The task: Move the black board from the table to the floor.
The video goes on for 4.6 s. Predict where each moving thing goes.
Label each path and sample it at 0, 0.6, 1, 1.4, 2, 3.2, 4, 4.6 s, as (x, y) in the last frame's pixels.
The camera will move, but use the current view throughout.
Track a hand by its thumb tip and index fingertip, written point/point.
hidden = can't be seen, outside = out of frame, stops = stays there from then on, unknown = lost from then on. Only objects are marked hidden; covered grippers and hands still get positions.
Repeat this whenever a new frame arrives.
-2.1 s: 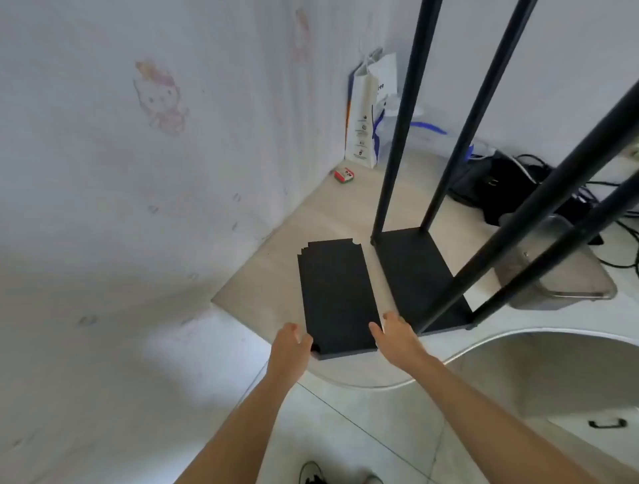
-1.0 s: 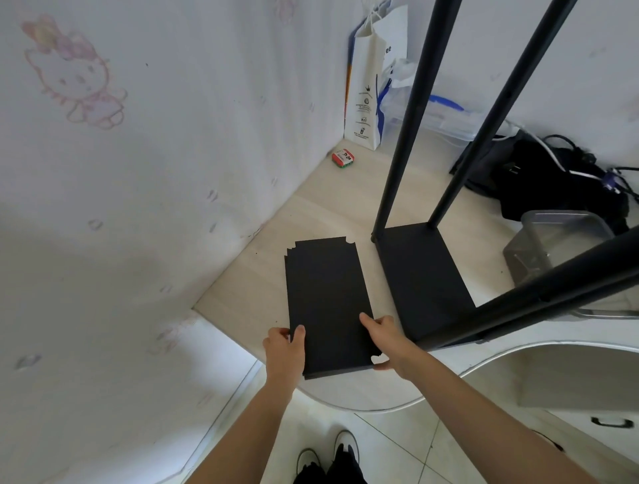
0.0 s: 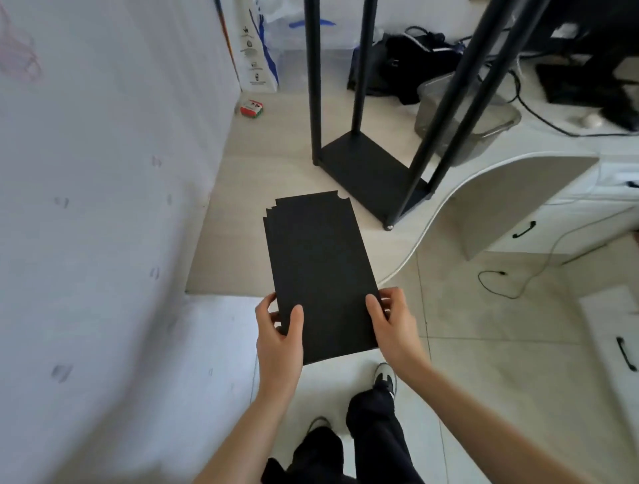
stack of black notched boards: (321, 276) (497, 380) outside outside outside (520, 390) (531, 387) (531, 387)
left hand: (299, 305)/(284, 293) (457, 393)/(444, 368) (619, 423)/(603, 399) outside (620, 400)/(607, 381) (502, 391)/(501, 379) (574, 375)/(578, 375) (554, 348)/(558, 350)
right hand: (370, 293)/(373, 295) (544, 439)/(546, 444) outside outside outside (519, 413)/(523, 419) (611, 402)/(608, 398) (612, 354)/(602, 348)

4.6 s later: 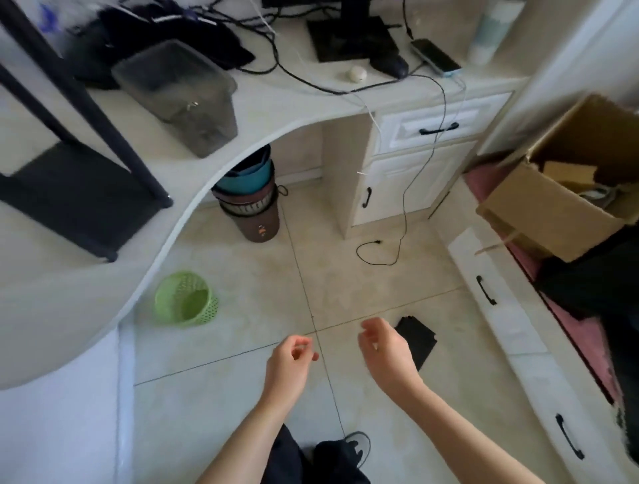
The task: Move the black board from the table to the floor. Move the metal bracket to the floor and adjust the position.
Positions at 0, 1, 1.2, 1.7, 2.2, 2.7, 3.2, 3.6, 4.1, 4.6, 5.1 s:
black four-pole metal bracket: (82, 198) (82, 198) (82, 198) (99, 192) (95, 205) (141, 260) (191, 359) (283, 411) (423, 430) (517, 445) (563, 442)
left hand: (309, 345)/(314, 345) outside outside outside unknown
right hand: (363, 331)/(361, 323) outside outside outside outside unknown

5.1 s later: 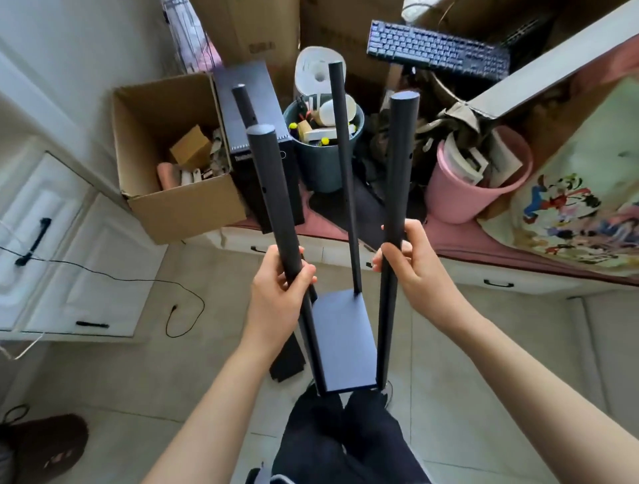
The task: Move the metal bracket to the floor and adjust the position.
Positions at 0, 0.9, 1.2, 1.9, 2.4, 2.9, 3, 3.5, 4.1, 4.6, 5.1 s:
black four-pole metal bracket: (344, 339) (391, 336) (373, 334) (359, 327) (369, 339) (374, 338) (373, 336) (372, 336) (369, 325) stops
left hand: (310, 267)/(305, 258) (379, 318)/(381, 307) (368, 332)/(367, 324) (361, 346)/(363, 346) (373, 375)/(379, 372) (375, 372)/(380, 370) (374, 369)/(378, 368) (379, 375)/(375, 365) (372, 460)/(373, 452) outside outside
right hand: (384, 245)/(382, 233) (430, 308)/(426, 292) (411, 320)/(412, 311) (404, 336)/(403, 328) (424, 370)/(424, 365) (425, 371)/(422, 360) (424, 369)/(421, 357) (421, 376)/(423, 372) (423, 449)/(416, 431) outside outside

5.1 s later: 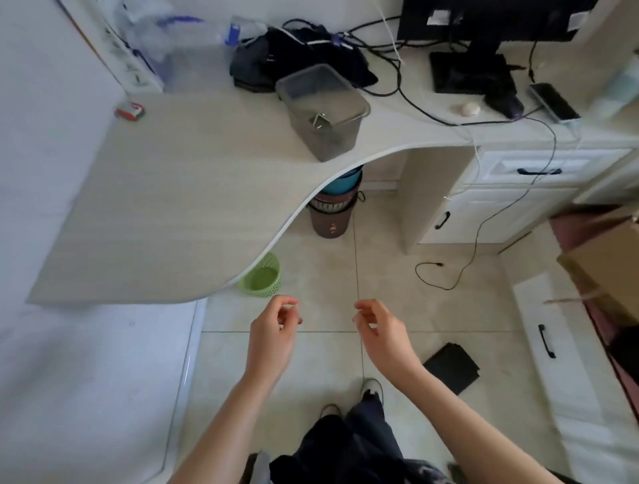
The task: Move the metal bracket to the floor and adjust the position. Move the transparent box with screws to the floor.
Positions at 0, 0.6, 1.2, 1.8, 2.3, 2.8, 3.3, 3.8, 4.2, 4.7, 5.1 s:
transparent box with screws: (323, 112) (323, 112) (324, 112) (324, 123) (334, 128) (396, 166) (469, 279) (536, 446) outside outside outside
left hand: (293, 311)/(299, 307) (286, 181)/(293, 179) (282, 64)/(285, 67) (301, 62)/(301, 73) (315, 70)/(311, 80) (376, 106)/(370, 113) (457, 206)/(445, 212) (542, 360)/(533, 368) outside/(636, 461) outside outside
right hand: (360, 313)/(355, 305) (339, 170)/(333, 170) (341, 123)/(337, 125) (338, 121)/(334, 126) (361, 128)/(360, 133) (438, 174)/(439, 177) (531, 316)/(530, 319) outside outside outside outside

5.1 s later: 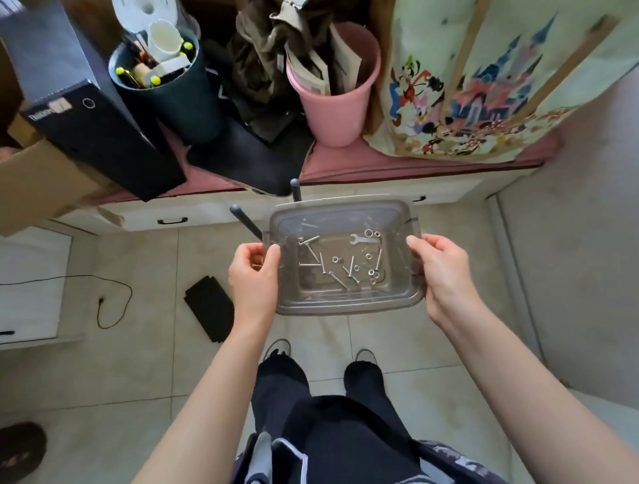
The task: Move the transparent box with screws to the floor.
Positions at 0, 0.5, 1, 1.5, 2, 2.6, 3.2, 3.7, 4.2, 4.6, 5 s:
black four-pole metal bracket: (262, 222) (262, 222) (262, 222) (262, 222) (262, 222) (262, 222) (262, 222) (262, 222) (262, 222) (262, 222) (306, 325)
transparent box with screws: (344, 255) (447, 263) (437, 293) (392, 297) (370, 287) (366, 289) (364, 280) (367, 273) (366, 281) stops
left hand: (273, 244)/(271, 249) (386, 246)/(383, 250) (394, 276)/(394, 262) (365, 286)/(362, 284) (346, 287)/(347, 292) (348, 297)/(337, 295) (348, 296)/(345, 292) (352, 292)/(346, 283) (342, 303)/(339, 299) (318, 314)/(318, 315) (285, 309)/(269, 303)
right hand: (406, 237)/(412, 237) (508, 255)/(510, 256) (479, 301)/(480, 304) (418, 299)/(418, 299) (393, 278)/(393, 277) (384, 286)/(393, 285) (380, 278)/(382, 273) (383, 271)/(386, 266) (370, 279)/(372, 272) (330, 299)/(330, 290) (315, 298)/(317, 288)

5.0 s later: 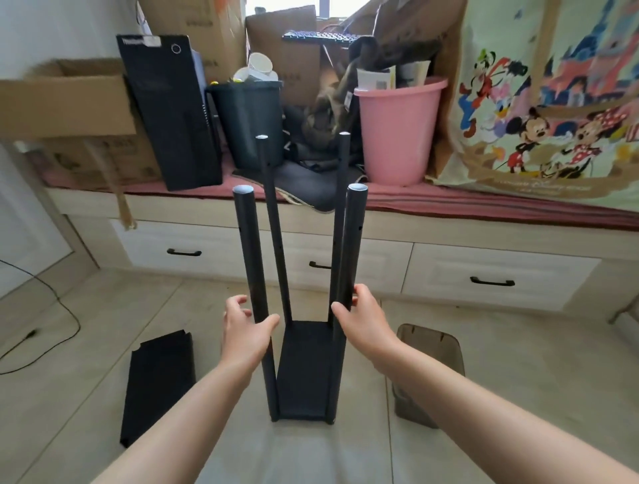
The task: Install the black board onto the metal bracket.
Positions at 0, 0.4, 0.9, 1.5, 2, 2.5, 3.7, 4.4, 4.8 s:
black four-pole metal bracket: (305, 359) (305, 368) (307, 394) (293, 394) (293, 395) (288, 391) (284, 378) (288, 372) (288, 372)
left hand: (275, 314)/(251, 299) (279, 320)/(274, 312) (324, 353)/(308, 353) (277, 327)/(264, 317) (206, 266)/(192, 246) (200, 308)/(186, 293) (207, 294)/(195, 282) (130, 379)/(134, 378) (130, 415)/(123, 412)
right hand: (337, 299)/(343, 289) (346, 292)/(343, 284) (350, 285)/(346, 265) (349, 342)/(346, 296) (323, 322)/(323, 302) (343, 285)/(343, 264) (344, 292)/(351, 303) (196, 391)/(200, 403) (176, 409)/(185, 411)

